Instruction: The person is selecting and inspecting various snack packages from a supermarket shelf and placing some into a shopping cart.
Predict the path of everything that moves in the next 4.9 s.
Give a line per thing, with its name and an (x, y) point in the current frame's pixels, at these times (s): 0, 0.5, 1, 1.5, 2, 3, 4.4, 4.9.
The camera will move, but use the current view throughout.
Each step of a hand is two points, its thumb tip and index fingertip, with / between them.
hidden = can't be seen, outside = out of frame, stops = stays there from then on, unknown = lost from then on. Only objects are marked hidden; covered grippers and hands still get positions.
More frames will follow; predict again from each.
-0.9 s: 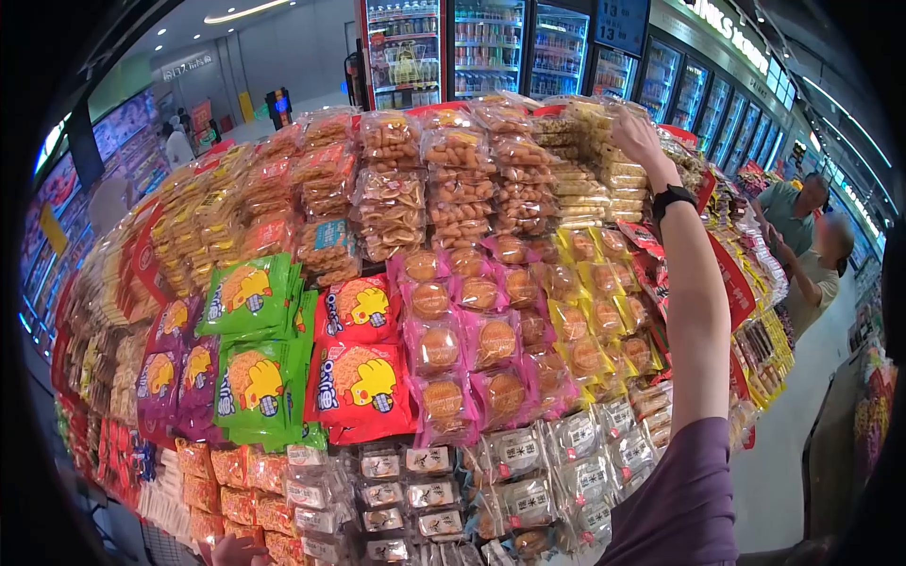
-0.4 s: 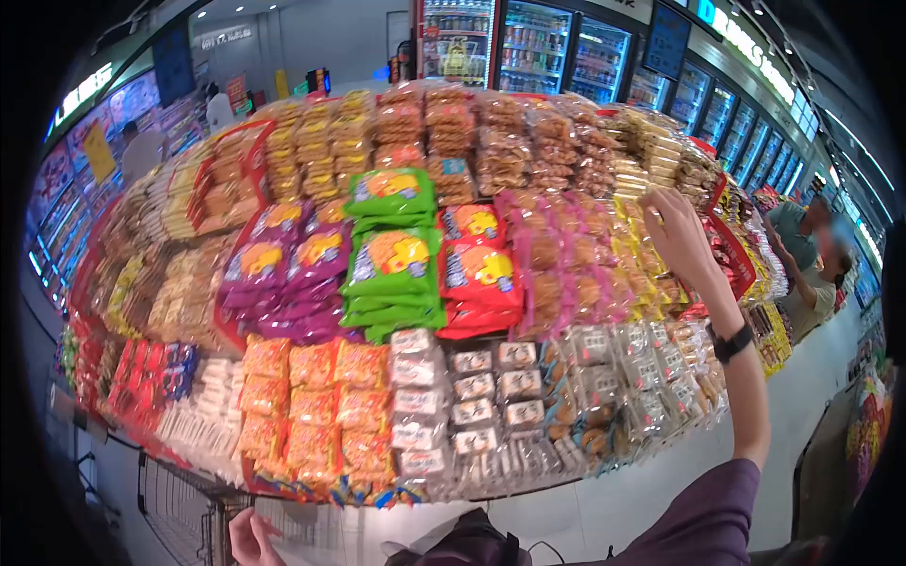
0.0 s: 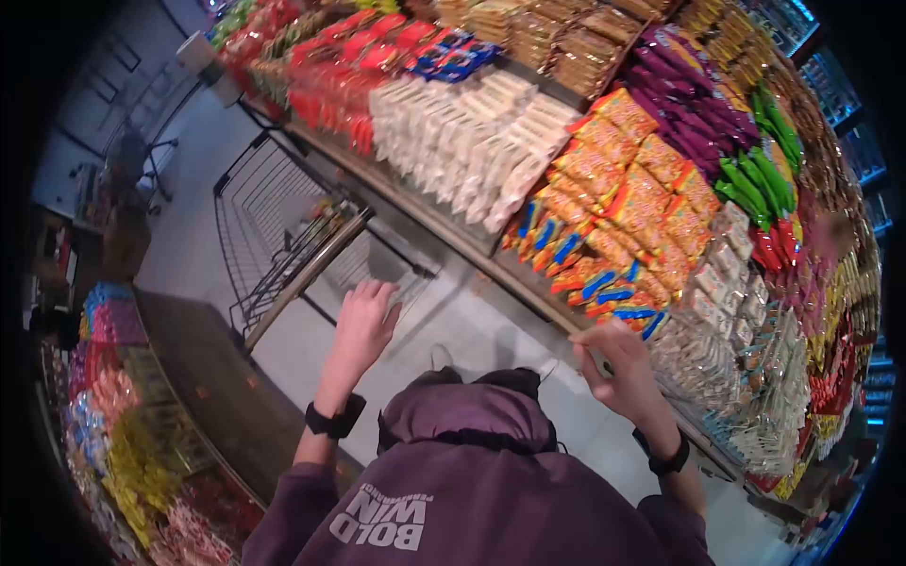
black wire shopping cart: (287, 226) (284, 232) (286, 212) (278, 196) (277, 188) (275, 192) (282, 210) (282, 210)
green noodle snack packet with cartoon chick: hidden (314, 222) (314, 222) (314, 222) (316, 219) (321, 214) (453, 115) (488, 119)
left hand: (398, 305)/(396, 287) (323, 271)/(317, 251) (334, 257)/(328, 253) (303, 206)/(312, 202) (324, 226)/(323, 220) (312, 214)/(312, 214) (397, 76)/(416, 80) (488, 150)/(483, 123)
right hand: (582, 351)/(581, 344) (430, 338)/(426, 333) (368, 244)/(353, 230) (337, 234)/(344, 228) (332, 217)/(336, 214) (333, 215)/(337, 211) (518, 80)/(512, 93) (573, 117)/(585, 118)

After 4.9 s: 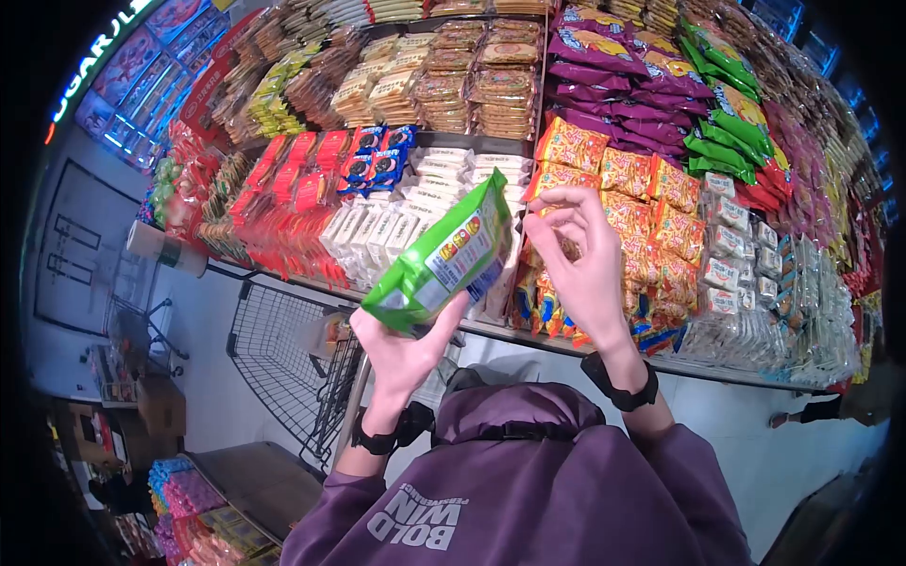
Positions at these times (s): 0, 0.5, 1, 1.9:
green noodle snack packet with cartoon chick: (442, 258) (548, 256) (561, 244) (558, 240)
left hand: (456, 299)/(438, 272) (458, 316)/(478, 259) (538, 277)/(523, 237) (522, 247)/(519, 233)
right hand: (525, 223)/(537, 210) (564, 274)/(565, 236) (575, 275)/(582, 224) (584, 262)/(585, 217)

